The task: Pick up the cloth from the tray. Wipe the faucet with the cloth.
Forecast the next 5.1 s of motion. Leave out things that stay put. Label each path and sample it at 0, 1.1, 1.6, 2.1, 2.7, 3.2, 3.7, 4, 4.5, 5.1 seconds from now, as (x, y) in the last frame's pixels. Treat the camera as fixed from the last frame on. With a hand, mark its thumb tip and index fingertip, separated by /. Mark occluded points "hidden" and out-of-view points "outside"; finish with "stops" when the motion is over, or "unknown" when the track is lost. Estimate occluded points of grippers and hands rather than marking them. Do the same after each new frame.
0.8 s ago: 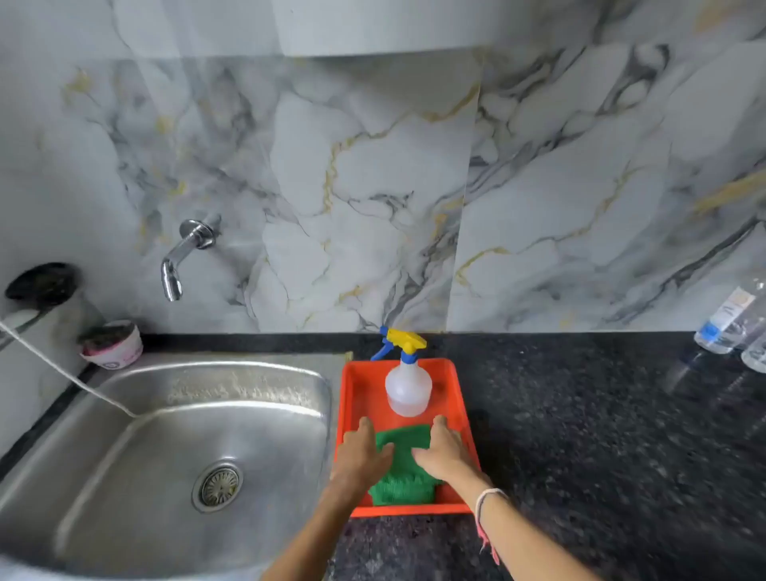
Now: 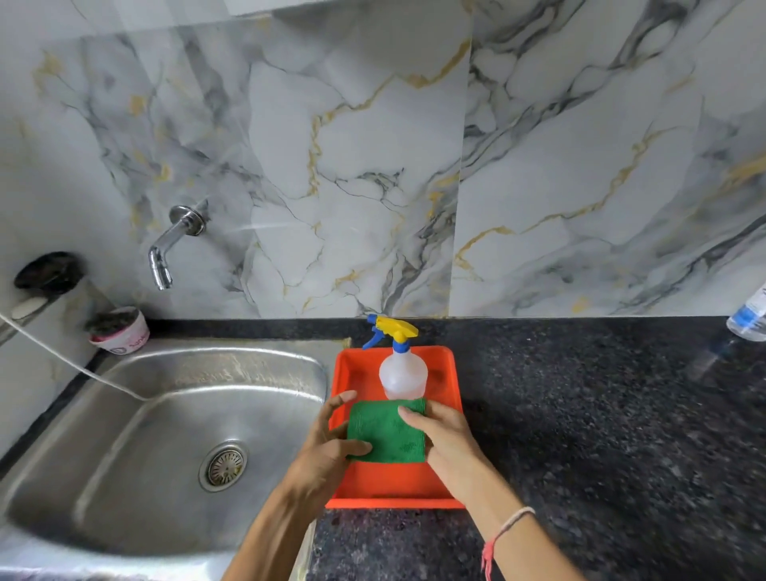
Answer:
green cloth: (388, 431) (144, 295) (142, 215) (176, 224) (176, 245) (157, 218) (161, 243) (161, 258) (206, 302) (184, 272)
left hand: (367, 455)/(362, 399) (130, 282)/(128, 274) (94, 143)/(73, 113) (118, 147)/(93, 107) stops
right hand: (398, 416)/(396, 406) (121, 298)/(143, 273) (163, 232)/(122, 199) (182, 228)/(166, 212) (190, 238)/(169, 242) (139, 220)/(149, 206) (142, 255)/(165, 222) (149, 280)/(148, 239) (213, 273)/(192, 283) (190, 241)/(166, 260)

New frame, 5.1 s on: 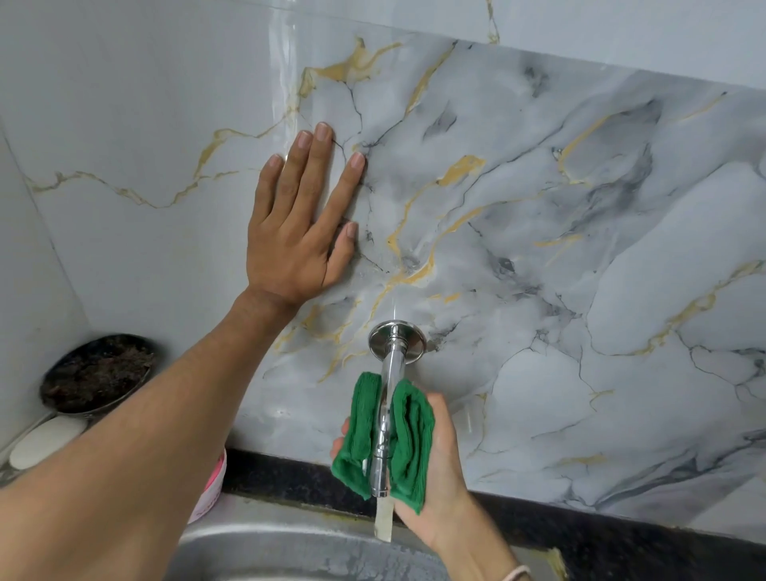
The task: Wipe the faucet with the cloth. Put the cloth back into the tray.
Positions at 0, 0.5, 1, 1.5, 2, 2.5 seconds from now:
green cloth: (389, 441) (434, 409) (377, 402) outside outside outside
left hand: (341, 211)/(345, 145) (344, 212)/(348, 146) (343, 213)/(349, 147) (439, 465)/(422, 436) outside outside
right hand: (410, 386)/(352, 406) (417, 401)/(444, 350) (359, 430)/(362, 371) outside outside outside

